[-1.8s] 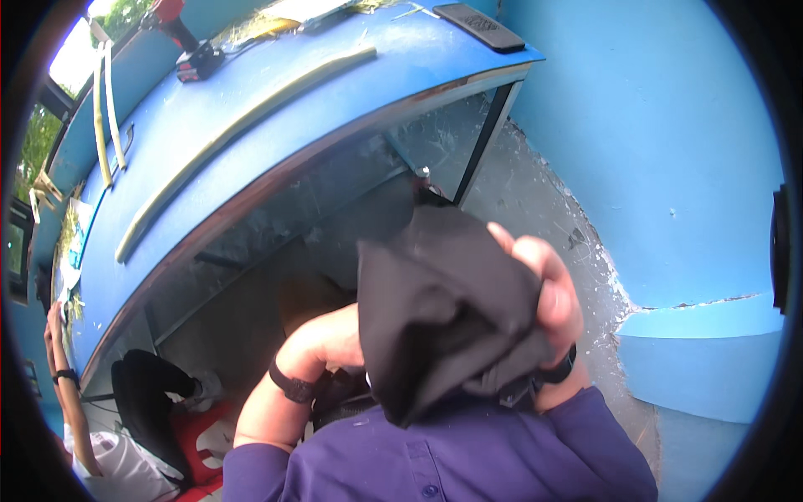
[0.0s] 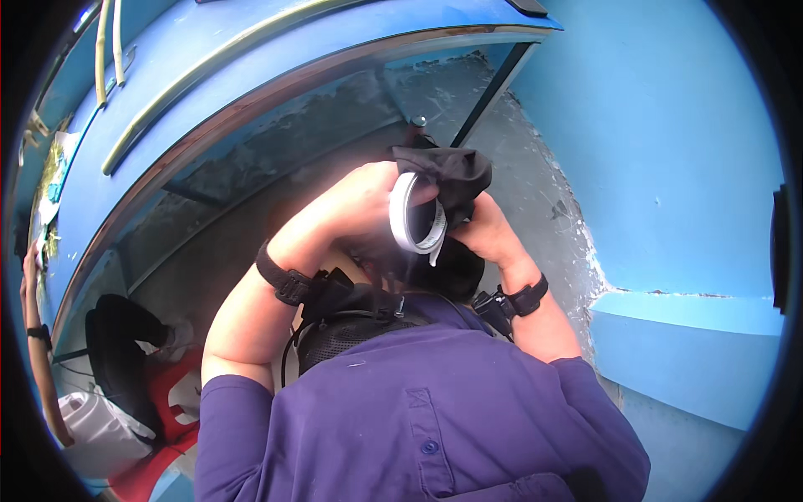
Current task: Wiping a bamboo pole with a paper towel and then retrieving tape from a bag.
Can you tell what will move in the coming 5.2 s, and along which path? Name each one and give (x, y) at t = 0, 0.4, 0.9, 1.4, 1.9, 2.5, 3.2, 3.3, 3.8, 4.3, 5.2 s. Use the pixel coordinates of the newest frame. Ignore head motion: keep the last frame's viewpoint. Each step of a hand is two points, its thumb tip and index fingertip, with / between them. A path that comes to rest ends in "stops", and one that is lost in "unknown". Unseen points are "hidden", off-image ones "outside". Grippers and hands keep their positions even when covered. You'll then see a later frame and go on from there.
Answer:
black cloth bag: (452, 213) (436, 224) (458, 230) (444, 236) (433, 217) (415, 214) (404, 195) (406, 201) (431, 194) (494, 224) (472, 264)
white tape roll: (417, 215) (461, 235) (469, 200) (448, 204) (457, 81) (216, 49) (149, 31) stops
left hand: (433, 193)/(428, 185) (376, 235)/(388, 179) (425, 210)/(441, 192) (420, 238)/(424, 220) (422, 94)/(437, 76) (160, 84)/(161, 73) (140, 30)/(135, 9) (148, 25)/(145, 7) (91, 111)/(104, 67) (113, 227)/(125, 210) (139, 241)/(152, 224)
right hand: (436, 230)/(432, 181) (491, 223)/(489, 186) (501, 204)/(490, 178) (499, 205)/(494, 190) (483, 209)/(478, 191) (436, 266)/(439, 217) (431, 233)/(431, 205) (432, 243)/(432, 208) (435, 270)/(437, 206) (536, 243)/(531, 225) (527, 356)/(528, 340)

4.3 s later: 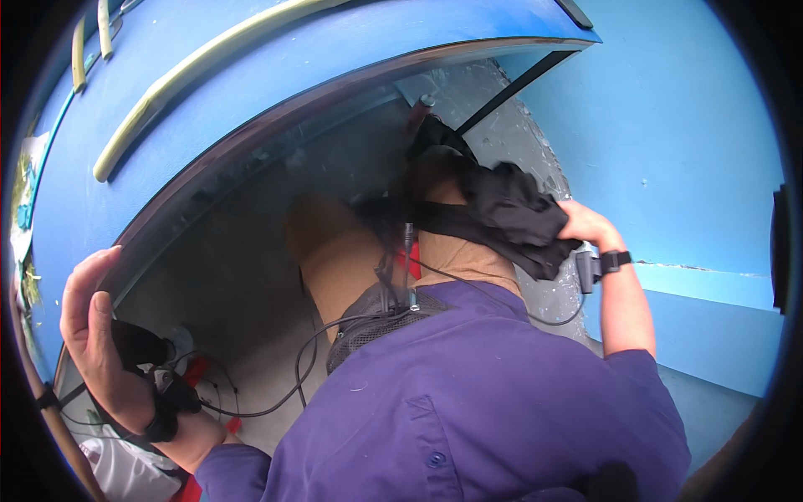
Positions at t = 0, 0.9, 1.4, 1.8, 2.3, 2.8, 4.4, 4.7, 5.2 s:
black cloth bag: (508, 213) (471, 245) (442, 230) (537, 263) hidden hidden hidden hidden hidden
left hand: (96, 291)/(104, 258) (139, 310)/(146, 273) (142, 297)/(145, 259) (139, 299)/(144, 259) (119, 296)/(121, 262) (121, 332)/(103, 295) (89, 154)/(88, 139) (111, 149)/(108, 132) (117, 153)/(112, 130)
right hand: (550, 234)/(543, 215) (531, 334)/(529, 318) (465, 229)/(459, 213) (539, 328)/(526, 313) (539, 349)/(537, 348) (521, 123)/(519, 130) unknown

